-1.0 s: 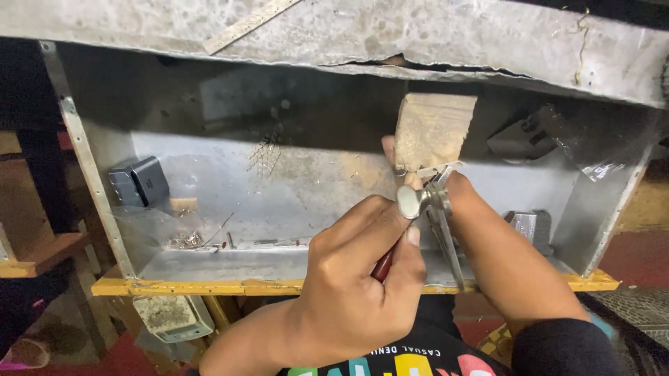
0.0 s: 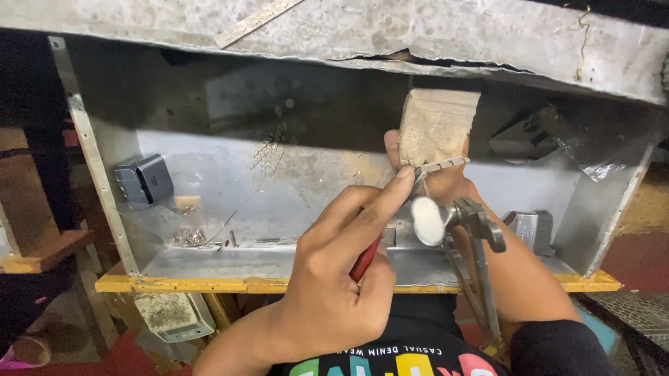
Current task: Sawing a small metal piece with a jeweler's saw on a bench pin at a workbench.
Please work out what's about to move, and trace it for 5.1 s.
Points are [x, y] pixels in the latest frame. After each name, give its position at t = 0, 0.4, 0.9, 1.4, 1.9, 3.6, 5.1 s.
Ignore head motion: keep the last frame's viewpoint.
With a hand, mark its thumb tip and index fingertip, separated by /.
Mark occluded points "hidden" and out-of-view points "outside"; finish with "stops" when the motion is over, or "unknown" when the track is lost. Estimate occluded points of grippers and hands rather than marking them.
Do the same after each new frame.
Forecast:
jeweler's saw: [468, 238] [467, 236] [469, 240] [450, 215] [435, 205] [463, 232] [469, 211]
left hand: [370, 247]/[405, 178] [370, 247]/[410, 177] [396, 235]/[406, 178] [395, 237]/[405, 177] [398, 239]/[411, 179] stops
right hand: [468, 133]/[428, 114] [463, 129]/[422, 116] [409, 136]/[422, 150] [395, 149]/[400, 143] [437, 124]/[419, 138] [447, 119]/[421, 114] [434, 159]/[427, 132]

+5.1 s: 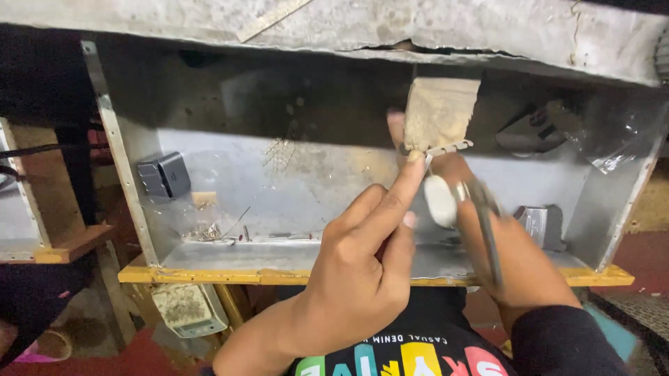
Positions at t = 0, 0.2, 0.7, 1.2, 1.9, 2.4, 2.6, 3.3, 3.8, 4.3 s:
jeweler's saw: [476, 212] [498, 239] [503, 226] [494, 232] [480, 204] [470, 198] [486, 209] [505, 219] [499, 224] [494, 204]
right hand: [441, 162]/[433, 136] [439, 160]/[430, 136] [431, 154]/[420, 137] [423, 153]/[407, 141] [392, 120]/[414, 123] [400, 154]/[406, 149] [416, 146]/[392, 138] [377, 129]/[419, 140] [379, 129]/[417, 139] [378, 141]/[418, 143]

